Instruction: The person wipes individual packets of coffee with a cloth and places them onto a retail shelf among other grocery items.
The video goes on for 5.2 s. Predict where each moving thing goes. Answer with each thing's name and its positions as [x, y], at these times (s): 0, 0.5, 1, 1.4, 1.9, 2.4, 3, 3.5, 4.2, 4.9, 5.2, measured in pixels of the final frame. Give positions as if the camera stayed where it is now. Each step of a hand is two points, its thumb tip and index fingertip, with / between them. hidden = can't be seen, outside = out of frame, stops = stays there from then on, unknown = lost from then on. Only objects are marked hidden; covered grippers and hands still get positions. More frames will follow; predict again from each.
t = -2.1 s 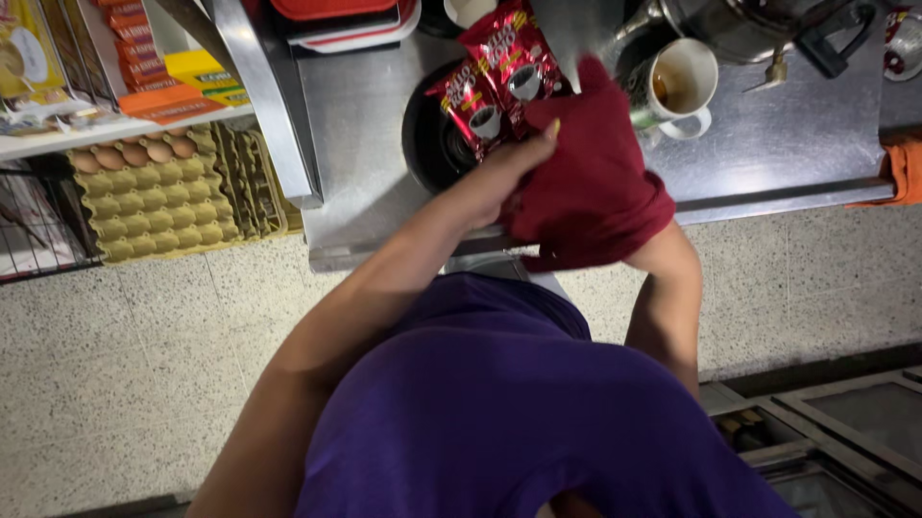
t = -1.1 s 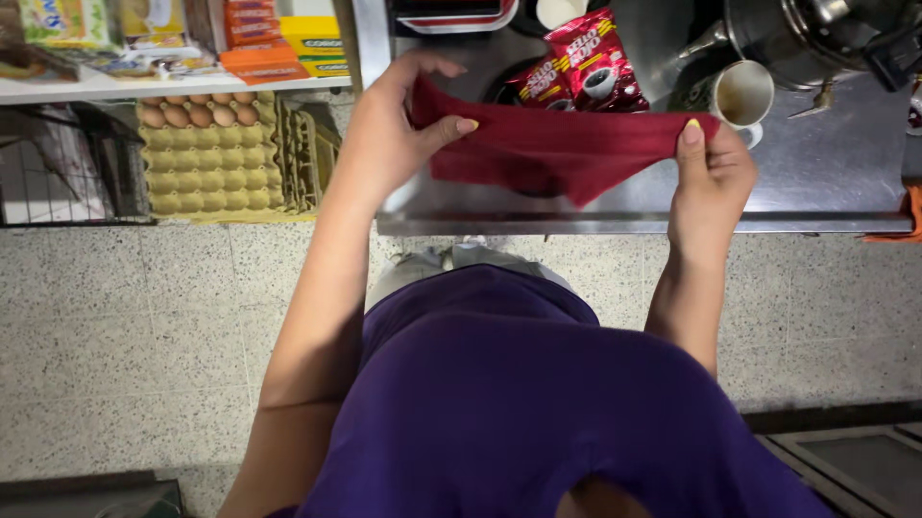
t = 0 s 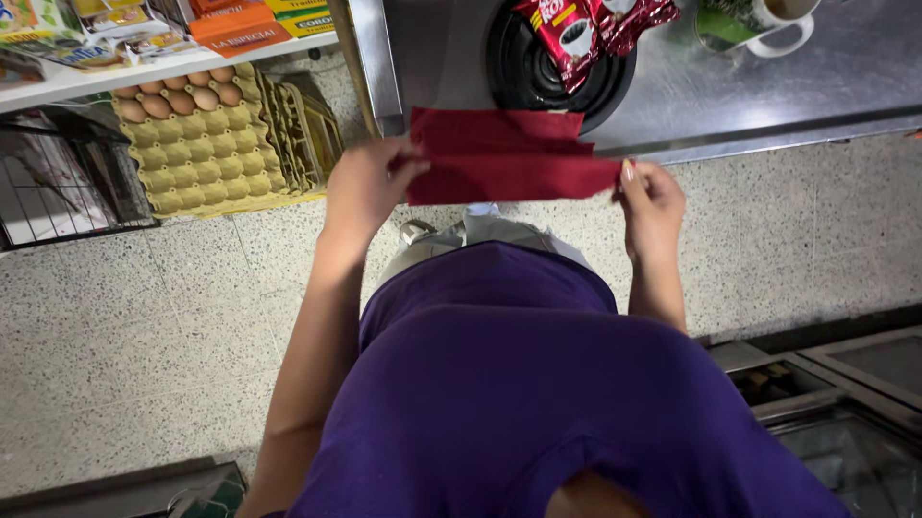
dark red cloth: [504, 158] [520, 150] [533, 145] [618, 109] [673, 124] [705, 76] [543, 63] [565, 112] [437, 136] [517, 160] [576, 128]
red Sello Rojo coffee packet: [566, 36] [566, 36] [566, 36] [566, 36] [556, 19] [556, 11] [536, 69] [515, 128] [486, 117] [459, 107] [468, 100]
left hand: [424, 170]/[417, 159] [498, 177]/[495, 121] [550, 177]/[565, 116] [670, 185]/[638, 114] [555, 34]/[518, 32] [581, 26]/[543, 15] [553, 116]/[548, 60] [515, 153]/[514, 93] [393, 124]/[459, 87] [434, 74]/[458, 53] [435, 68]/[475, 39]
right hand: [625, 167]/[621, 170] [586, 176]/[591, 200] [625, 150]/[604, 149] [656, 165]/[636, 118] [723, 128]/[693, 92] [757, 87]/[716, 53] [553, 96]/[561, 41] [590, 12]/[558, 53] [435, 162]/[436, 85] [553, 133]/[514, 116] [611, 95]/[583, 63]

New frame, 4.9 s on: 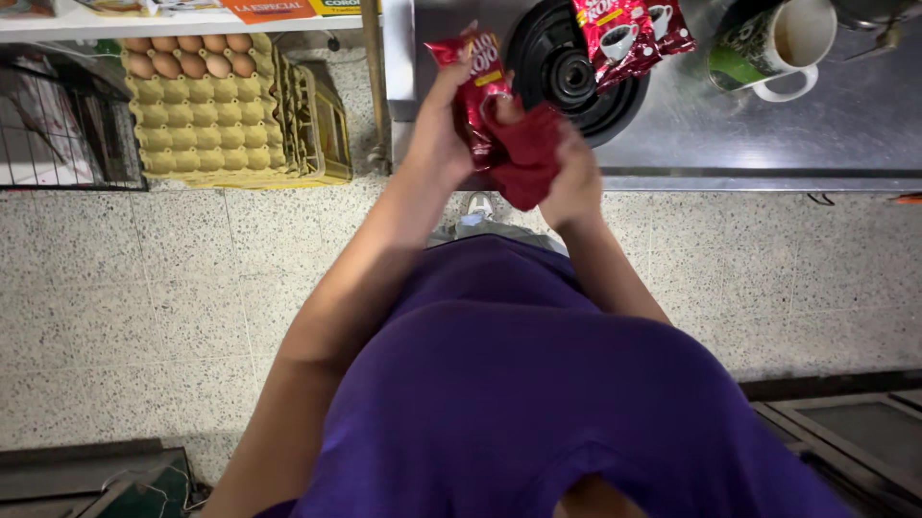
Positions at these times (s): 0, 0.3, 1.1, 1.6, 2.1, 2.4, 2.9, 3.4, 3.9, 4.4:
dark red cloth: [527, 152] [583, 135] [546, 130] [495, 112] [528, 98] [519, 96] [487, 123] [493, 141] [488, 93] [488, 93]
red Sello Rojo coffee packet: [477, 94] [487, 86] [505, 89] [509, 128] [513, 162] [497, 132] [467, 76] [421, 58] [423, 71] [421, 115]
left hand: [458, 55]/[484, 41] [461, 47]/[504, 28] [485, 52]/[510, 40] [482, 48]/[530, 26] [507, 84]/[545, 89] [496, 87]/[535, 81] [419, 70]/[476, 51] [344, 29]/outside [371, 49]/[385, 17] [413, 120]/[395, 104]
right hand: [566, 131]/[530, 110] [626, 108]/[603, 72] [596, 101]/[566, 74] [498, 139]/[540, 53] [543, 92]/[556, 36] [512, 119]/[538, 51] [481, 143]/[481, 95] [511, 115]/[494, 104] [453, 79]/[449, 35] [417, 114]/[413, 94]

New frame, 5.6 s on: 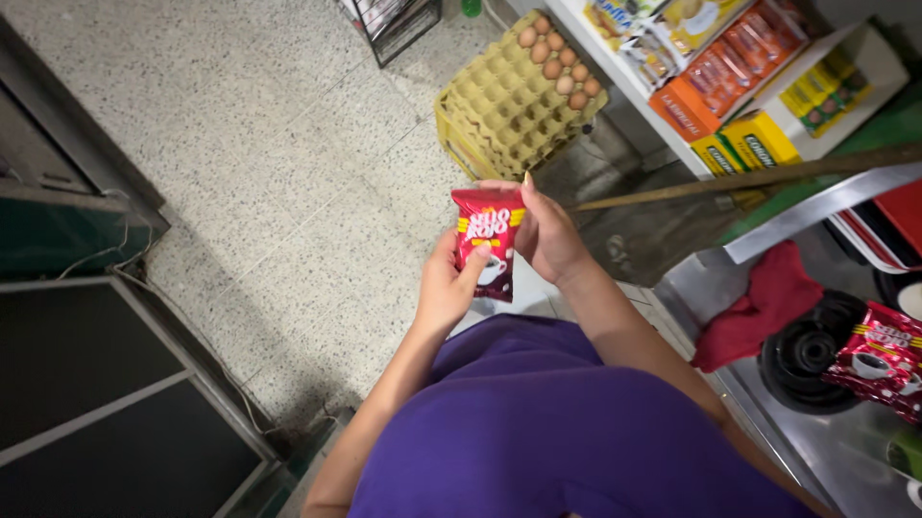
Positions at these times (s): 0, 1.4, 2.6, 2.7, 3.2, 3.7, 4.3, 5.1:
red Sello Rojo coffee packet: [487, 242] outside outside outside outside outside outside outside
left hand: [485, 245]/[484, 234] outside outside outside outside outside outside outside
right hand: [527, 182]/[487, 186] outside outside outside outside outside outside outside

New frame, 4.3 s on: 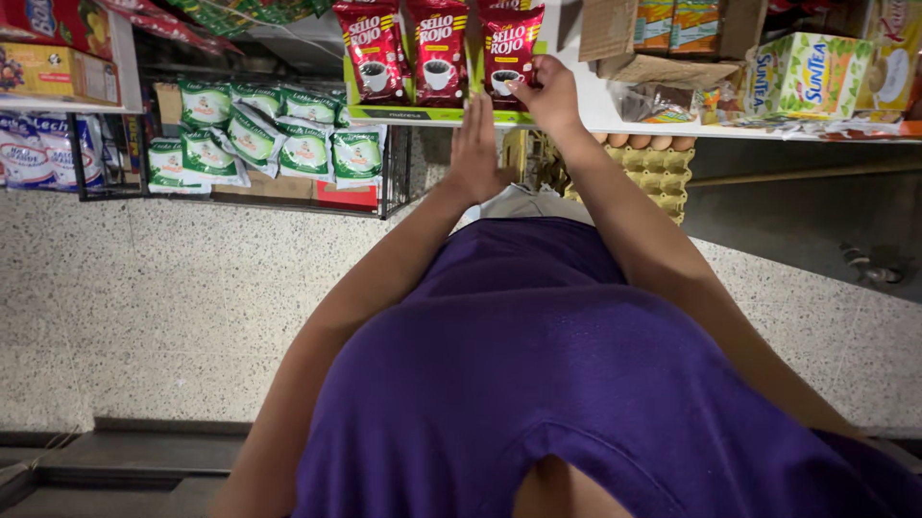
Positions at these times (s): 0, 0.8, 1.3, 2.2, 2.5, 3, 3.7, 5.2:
red Sello Rojo coffee packet: [507, 60] [513, 55] [508, 56] [509, 56] [507, 52] [512, 98] [512, 98] hidden
left hand: [515, 164]/[480, 94] [490, 136]/[499, 62] [518, 103]/[523, 35] [519, 105]/[536, 44] [515, 135]/[526, 71] [501, 255]/[498, 199] [567, 397]/[569, 342] outside
right hand: [510, 83]/[523, 64] [539, 45]/[554, 20] [545, 61]/[537, 61] [533, 76]/[539, 63] [536, 90]/[550, 68] [528, 229]/[549, 179] [645, 401]/[690, 363] outside

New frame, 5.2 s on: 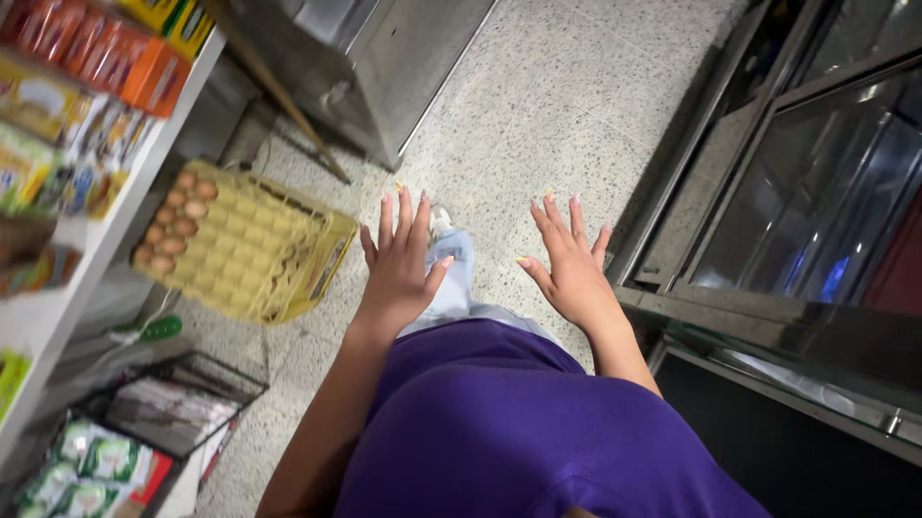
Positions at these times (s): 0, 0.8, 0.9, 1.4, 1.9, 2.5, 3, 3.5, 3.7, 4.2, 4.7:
left hand: [450, 261]/[421, 198] outside outside outside outside outside outside outside outside outside outside
right hand: [518, 260]/[534, 208] [497, 7]/outside outside outside outside outside outside outside outside outside outside

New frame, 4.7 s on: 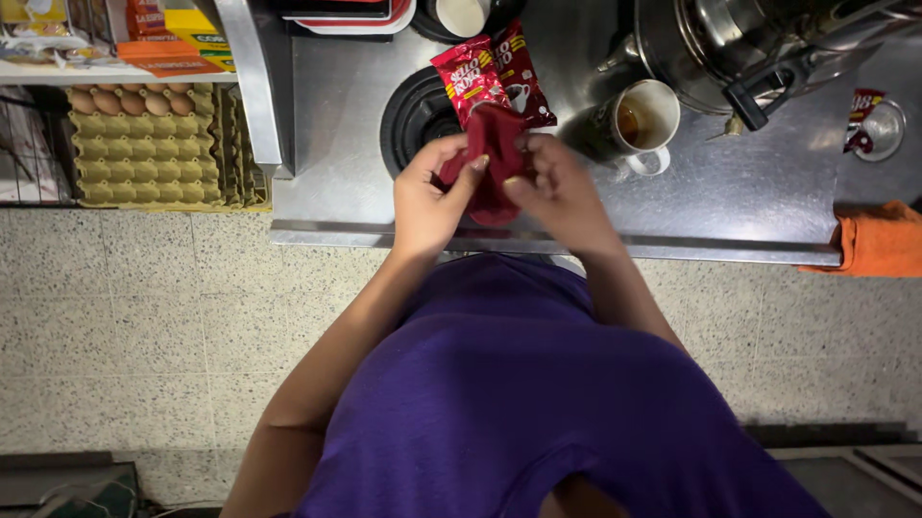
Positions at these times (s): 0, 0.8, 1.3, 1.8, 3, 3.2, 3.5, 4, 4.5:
dark red cloth: [491, 161] [443, 178] [468, 168] [468, 168] [460, 195] [461, 197] [464, 200] [469, 203] [401, 173]
left hand: [476, 159]/[472, 136] [413, 154]/[436, 145] [438, 176]/[428, 161] [488, 190]/[459, 166] [432, 167]/[438, 167] [425, 165]/[435, 163] [439, 170]/[456, 172] [461, 181]/[462, 176] [284, 157]/[287, 163]
right hand: [514, 176]/[516, 156] [452, 216]/[470, 167] [502, 167]/[508, 154] [495, 175]/[499, 174] [482, 186]/[487, 178] [479, 182]/[482, 178] [467, 180]/[476, 174] [475, 171]/[484, 170] [490, 170]/[514, 139]

